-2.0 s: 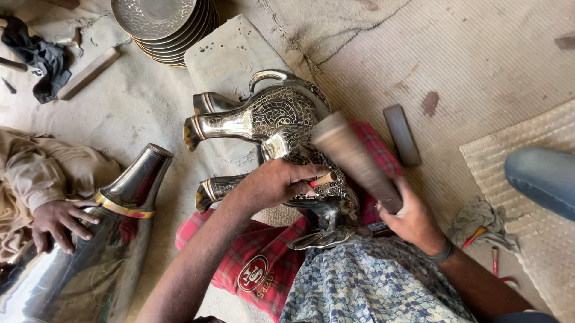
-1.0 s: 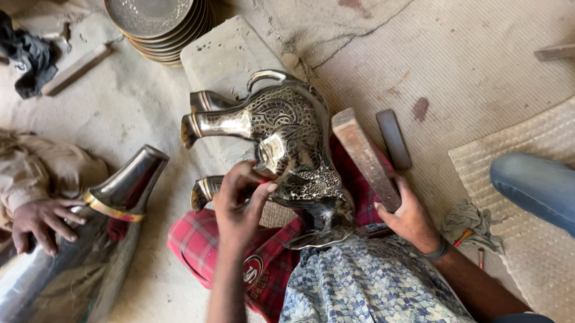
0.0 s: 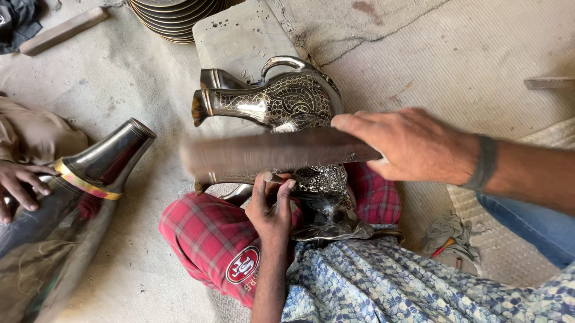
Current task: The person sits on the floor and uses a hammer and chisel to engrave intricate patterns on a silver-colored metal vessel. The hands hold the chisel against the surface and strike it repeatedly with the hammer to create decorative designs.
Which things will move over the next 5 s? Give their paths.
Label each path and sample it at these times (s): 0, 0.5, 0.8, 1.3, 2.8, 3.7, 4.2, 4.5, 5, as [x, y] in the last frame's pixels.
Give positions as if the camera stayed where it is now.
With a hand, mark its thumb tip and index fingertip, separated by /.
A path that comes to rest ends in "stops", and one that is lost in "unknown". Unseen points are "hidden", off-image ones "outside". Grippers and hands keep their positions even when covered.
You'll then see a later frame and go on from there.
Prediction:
long wooden mallet stick: [301, 151] [311, 149] [296, 148] [312, 155] [357, 145] [341, 135] [334, 145] [341, 152] [392, 150]
small tan-handled chisel with red tape: [280, 177] [288, 183] [288, 182] hidden [293, 168] [292, 168] [294, 167] [295, 166] [233, 184]
left hand: [288, 181]/[273, 175] [291, 182]/[280, 181] [292, 182]/[281, 179] [291, 182]/[282, 181] [301, 177]/[290, 157] [301, 180]/[292, 162] [301, 180]/[294, 158] [303, 179]/[296, 161] [236, 184]/[210, 165]
right hand: [365, 163]/[333, 111] [372, 150]/[333, 120] [372, 159]/[334, 121] [357, 142]/[325, 125] [385, 142]/[363, 117] [380, 159]/[367, 124] [376, 157]/[362, 125] [376, 154]/[362, 133] [396, 181]/[402, 148]

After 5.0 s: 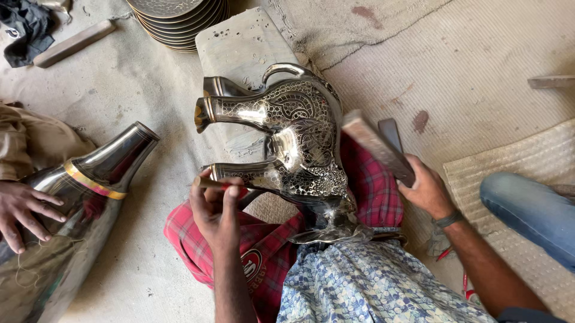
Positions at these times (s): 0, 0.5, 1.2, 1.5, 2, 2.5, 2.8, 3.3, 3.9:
long wooden mallet stick: [382, 151] [417, 221] [417, 221] [417, 221] [417, 221] [417, 221] [417, 221] [400, 199] [441, 159]
small tan-handled chisel with red tape: [232, 188] [300, 249] [277, 245] [268, 244] [252, 241] [290, 266] [317, 283] [470, 270] [470, 270]
small orange-handled chisel with red tape: [444, 254] [446, 252] [448, 251] [440, 249] [458, 268] [446, 195] [354, 243] [307, 165] [324, 156]
left hand: [232, 187]/[206, 170] [320, 254]/[313, 241] [246, 246]/[247, 239] [249, 250]/[248, 242] [257, 240]/[255, 232] [304, 247]/[305, 238] [326, 263]/[341, 276] [314, 176]/[307, 152] [327, 172]/[322, 147]
right hand: [394, 181]/[398, 149] [412, 188]/[416, 169] [447, 241]/[460, 234] [449, 233]/[459, 234] [423, 235]/[449, 220] [436, 205]/[449, 193] [373, 246]/[376, 232] [402, 199]/[400, 183] [421, 198]/[438, 160]

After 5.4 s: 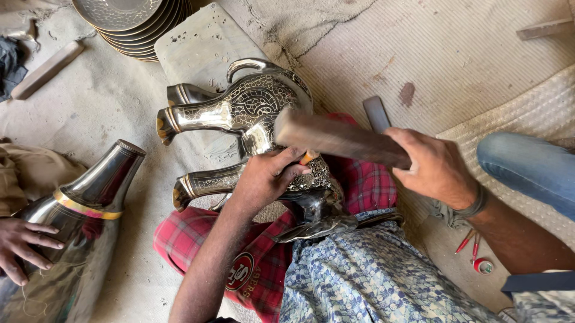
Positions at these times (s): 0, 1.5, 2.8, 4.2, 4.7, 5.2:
long wooden mallet stick: [350, 144] [346, 148] [367, 146] [384, 149] [350, 165] [394, 144]
small orange-handled chisel with red tape: [305, 159] [307, 164] [307, 166] [316, 169] stops
left hand: [307, 174]/[307, 144] [307, 175]/[315, 148] [303, 178]/[312, 158] [309, 183]/[323, 160] stops
right hand: [385, 168]/[383, 130] [383, 173]/[381, 143] [378, 181]/[387, 149] [364, 188]/[372, 170] [369, 191]/[373, 160] [368, 185]/[377, 168]

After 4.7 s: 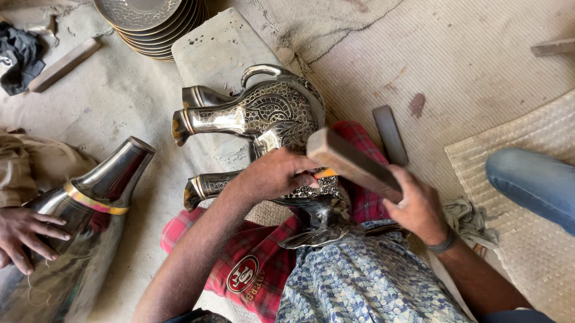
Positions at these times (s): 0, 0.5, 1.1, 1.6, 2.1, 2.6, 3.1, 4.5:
long wooden mallet stick: [359, 169] [406, 149] [409, 147] [353, 157] [357, 166] [394, 145] [361, 161] [367, 153]
small orange-handled chisel with red tape: [323, 174] [325, 172] [324, 173] [316, 172] [314, 173] [314, 171] [312, 170] [321, 171]
left hand: [320, 183]/[337, 161] [318, 185]/[335, 163] [316, 185]/[335, 164] [314, 184]/[331, 161] [312, 182]/[325, 160] [309, 184]/[323, 161] [309, 179]/[320, 159] [314, 185]/[327, 162]
right hand: [377, 196]/[383, 165] [376, 189]/[387, 173] [377, 187]/[386, 170] [378, 191]/[382, 157] [384, 188]/[388, 161] [380, 185]/[390, 164] [385, 195]/[390, 159] [380, 188]/[386, 154]

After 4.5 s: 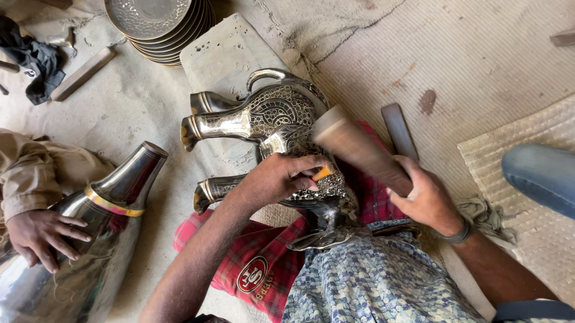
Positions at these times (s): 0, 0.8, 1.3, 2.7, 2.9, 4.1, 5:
long wooden mallet stick: [367, 154] [370, 153] [356, 157] [355, 170] [362, 161] [263, 153] [310, 158]
small orange-handled chisel with red tape: [321, 174] [323, 175] [322, 176] [316, 178] [280, 164] [265, 183] [266, 191]
left hand: [314, 188]/[326, 165] [315, 189]/[328, 172] [316, 188]/[329, 164] [312, 186]/[327, 169] [286, 178]/[283, 157] [279, 185]/[261, 177] [276, 185]/[259, 180]
right hand: [381, 189]/[386, 155] [374, 188]/[381, 160] [384, 189]/[386, 151] [377, 197]/[381, 161] [375, 197]/[383, 163] [332, 167]/[280, 125] [334, 144]/[293, 132]

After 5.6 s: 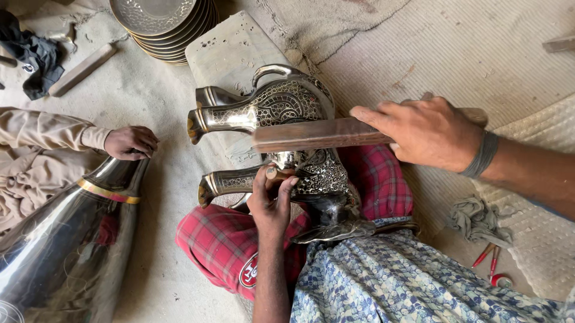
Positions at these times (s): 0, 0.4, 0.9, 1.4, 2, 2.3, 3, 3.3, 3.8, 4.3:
long wooden mallet stick: [359, 131] [323, 143] [326, 145] [358, 138] [323, 128] [330, 131] [326, 135] [324, 135] [329, 141] [371, 130]
right hand: [396, 138]/[356, 106] [379, 149]/[345, 111] [384, 146]/[345, 115] [391, 136]/[355, 112] [368, 152]/[341, 107] [360, 131]/[321, 102] [353, 127]/[319, 106] [356, 126]/[320, 106] [356, 121]/[325, 111] [406, 145]/[369, 104]

